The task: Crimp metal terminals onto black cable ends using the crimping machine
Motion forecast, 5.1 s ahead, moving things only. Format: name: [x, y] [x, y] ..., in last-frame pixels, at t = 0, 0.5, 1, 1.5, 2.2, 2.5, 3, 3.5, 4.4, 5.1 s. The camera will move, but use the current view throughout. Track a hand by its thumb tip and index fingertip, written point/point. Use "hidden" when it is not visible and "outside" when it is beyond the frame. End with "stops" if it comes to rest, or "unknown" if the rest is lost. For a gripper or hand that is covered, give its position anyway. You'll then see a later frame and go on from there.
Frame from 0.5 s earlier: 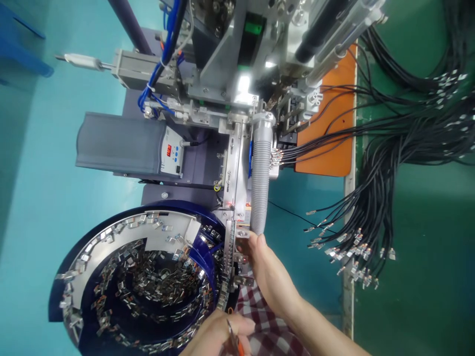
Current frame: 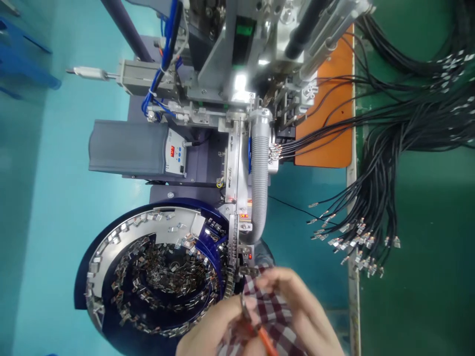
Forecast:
orange-handled scissors: [261, 334] [293, 284] [297, 248] [287, 240] [254, 225] [256, 225] [273, 221] [286, 242] [268, 232] [269, 230]
right hand: [289, 300]/[264, 270] [288, 292]/[272, 266] [290, 254]/[292, 249] [290, 245]/[286, 239] [256, 227]/[261, 238] [258, 225]/[264, 238] [275, 224]/[279, 233] [288, 245]/[292, 256] [272, 239]/[275, 247] [272, 235]/[276, 242]

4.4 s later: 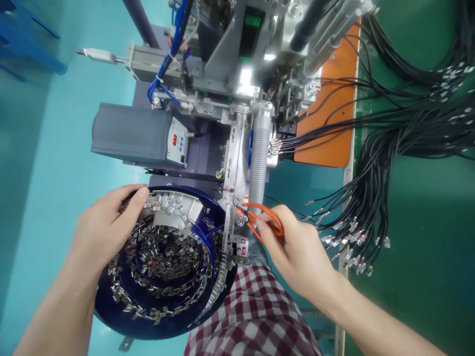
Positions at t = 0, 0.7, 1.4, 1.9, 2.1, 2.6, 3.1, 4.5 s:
orange-handled scissors: [260, 219] [262, 216] [257, 216] [270, 224] [273, 229] [271, 234] [268, 237] [258, 223]
left hand: [145, 191]/[146, 190] [145, 191]/[146, 189] [135, 195]/[136, 188] [134, 194]/[138, 192] stops
right hand: [264, 225]/[266, 233] [265, 221]/[268, 228] [260, 222]/[266, 230] [272, 227]/[274, 233] [275, 233]/[278, 240] [273, 240]/[275, 247] [270, 244]/[272, 250] [259, 227]/[266, 236]

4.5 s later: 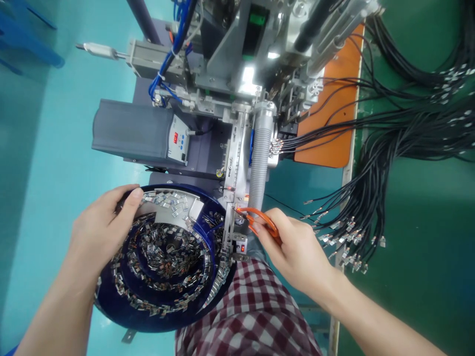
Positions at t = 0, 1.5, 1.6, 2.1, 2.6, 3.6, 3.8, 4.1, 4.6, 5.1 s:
orange-handled scissors: [258, 222] [271, 220] [275, 223] [286, 245] [397, 325] [261, 331] outside [393, 342] [335, 344] [316, 355]
left hand: [138, 192]/[140, 189] [140, 192]/[140, 187] [139, 192]/[141, 188] [136, 192]/[137, 187] [133, 194]/[134, 188] [137, 205]/[131, 189] [151, 311]/[152, 285] [248, 329]/[248, 291] [238, 317]/[234, 282] [241, 306]/[243, 295]
right hand: [259, 225]/[266, 234] [274, 223]/[275, 228] [276, 227]/[277, 233] [286, 252]/[283, 242] [395, 344]/[385, 327] [264, 352]/[256, 327] outside/[383, 342] [388, 352]/[392, 326] outside/[330, 337] outside/[308, 350]

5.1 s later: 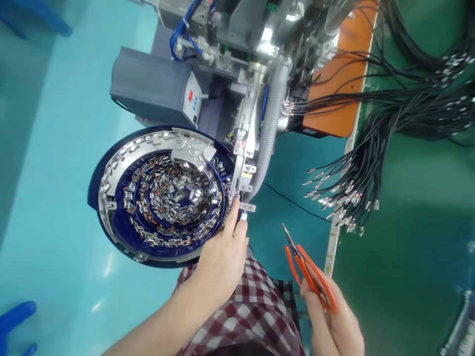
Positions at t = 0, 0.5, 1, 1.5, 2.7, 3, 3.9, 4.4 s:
orange-handled scissors: [309, 271] [272, 223] [257, 207] [259, 202] [259, 207] [259, 211] [264, 200] [260, 185]
left hand: [242, 237]/[244, 232] [231, 244]/[237, 229] [229, 240]/[237, 225] [233, 238]/[240, 221] [233, 242]/[240, 224] stops
right hand: [309, 288]/[302, 267] [277, 235]/[266, 221] [261, 213]/[251, 206] [262, 207]/[252, 200] [263, 213]/[252, 206] [262, 217]/[251, 209] [266, 206]/[257, 199] [264, 191]/[255, 186]

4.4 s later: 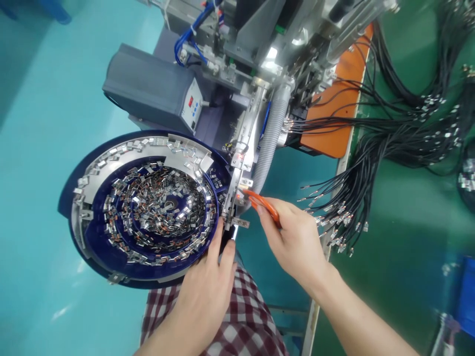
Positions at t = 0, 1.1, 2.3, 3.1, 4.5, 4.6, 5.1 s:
orange-handled scissors: [260, 204] [257, 206] [271, 209] [303, 211] [259, 211] [260, 206] [265, 197]
left hand: [225, 264]/[232, 245] [225, 264]/[232, 245] [235, 274]/[241, 255] [235, 198]/[239, 206] [202, 279]/[216, 277] [193, 267]/[208, 263] [117, 141]/[99, 131]
right hand: [264, 211]/[254, 205] [261, 212]/[251, 207] [273, 205]/[261, 207] [307, 207]/[294, 208] [263, 212]/[253, 214] [263, 209]/[253, 208] [269, 200]/[257, 199]

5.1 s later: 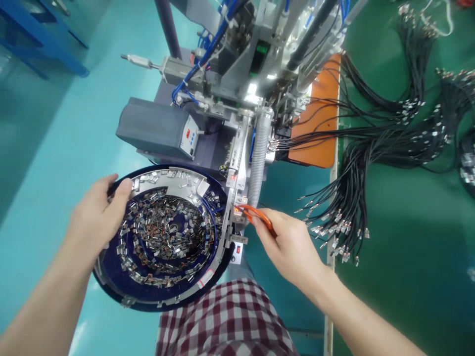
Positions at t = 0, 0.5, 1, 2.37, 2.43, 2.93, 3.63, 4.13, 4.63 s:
orange-handled scissors: [255, 217] [254, 211] [254, 201] [254, 190] [253, 190] [258, 192] [271, 227] [254, 277] [250, 287]
left hand: [130, 181]/[116, 173] [133, 181]/[128, 179] [133, 181]/[127, 178] [133, 182]/[128, 177] [134, 181]/[129, 177] [134, 181]/[129, 177] [129, 181]/[126, 176] [101, 214]/[88, 200] [80, 227]/[102, 215]
right hand: [258, 220]/[249, 219] [257, 215]/[250, 218] [255, 203]/[246, 200] [255, 193]/[254, 201] [255, 194]/[255, 203] [260, 193]/[257, 202] [272, 232]/[263, 227] [257, 285]/[245, 277] [252, 296]/[245, 283]

